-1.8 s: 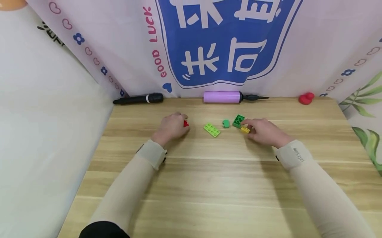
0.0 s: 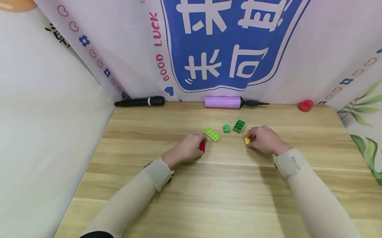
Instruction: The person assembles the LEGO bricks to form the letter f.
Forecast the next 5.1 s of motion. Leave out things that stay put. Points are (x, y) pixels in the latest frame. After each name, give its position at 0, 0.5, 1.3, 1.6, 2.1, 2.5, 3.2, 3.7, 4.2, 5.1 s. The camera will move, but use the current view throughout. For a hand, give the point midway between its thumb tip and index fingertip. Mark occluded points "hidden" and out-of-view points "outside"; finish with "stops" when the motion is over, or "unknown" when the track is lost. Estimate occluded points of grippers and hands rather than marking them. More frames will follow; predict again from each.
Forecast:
yellow LEGO brick: (247, 141) (246, 141) (207, 144) (204, 146) (204, 148) (205, 147) (206, 146) (205, 146) (205, 147) (204, 149)
lime green LEGO plate: (213, 134) (213, 134) (213, 134) (213, 134) (213, 134) (213, 134) (212, 133) (211, 133) (215, 135) (209, 143)
right hand: (241, 142) (239, 142) (202, 146) (199, 147) (198, 148) (198, 148) (207, 133) (205, 134) (207, 136) (200, 144)

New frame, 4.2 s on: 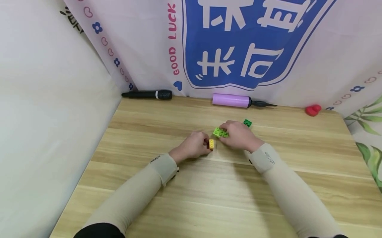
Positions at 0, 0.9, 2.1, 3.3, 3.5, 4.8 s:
lime green LEGO plate: (221, 133) (215, 140) stops
left hand: (205, 149) (203, 141) (202, 144) stops
right hand: (214, 133) (208, 141) stops

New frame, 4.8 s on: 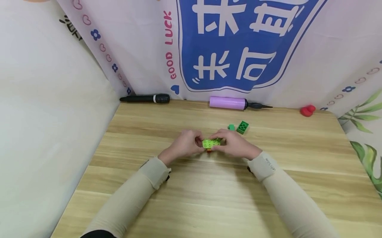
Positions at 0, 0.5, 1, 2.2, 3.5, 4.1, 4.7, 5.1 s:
small mint green LEGO brick: (232, 128) (231, 130) (230, 136) (210, 142) stops
dark green LEGO brick: (242, 127) (242, 127) (242, 127) (242, 127) (242, 127) (244, 134) (241, 139) (256, 146)
right hand: (206, 142) (226, 131) (221, 136) (205, 144) (209, 138) (234, 135) (236, 139) (259, 148)

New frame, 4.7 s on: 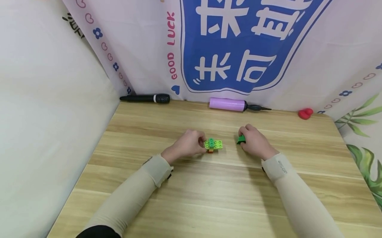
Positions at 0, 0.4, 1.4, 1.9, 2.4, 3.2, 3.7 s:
dark green LEGO brick: (241, 139) (256, 147) (252, 138) (239, 138) (224, 136) (219, 138) (218, 140)
right hand: (235, 140) (258, 149) (245, 135) (233, 132) (215, 136) (210, 140) (210, 142)

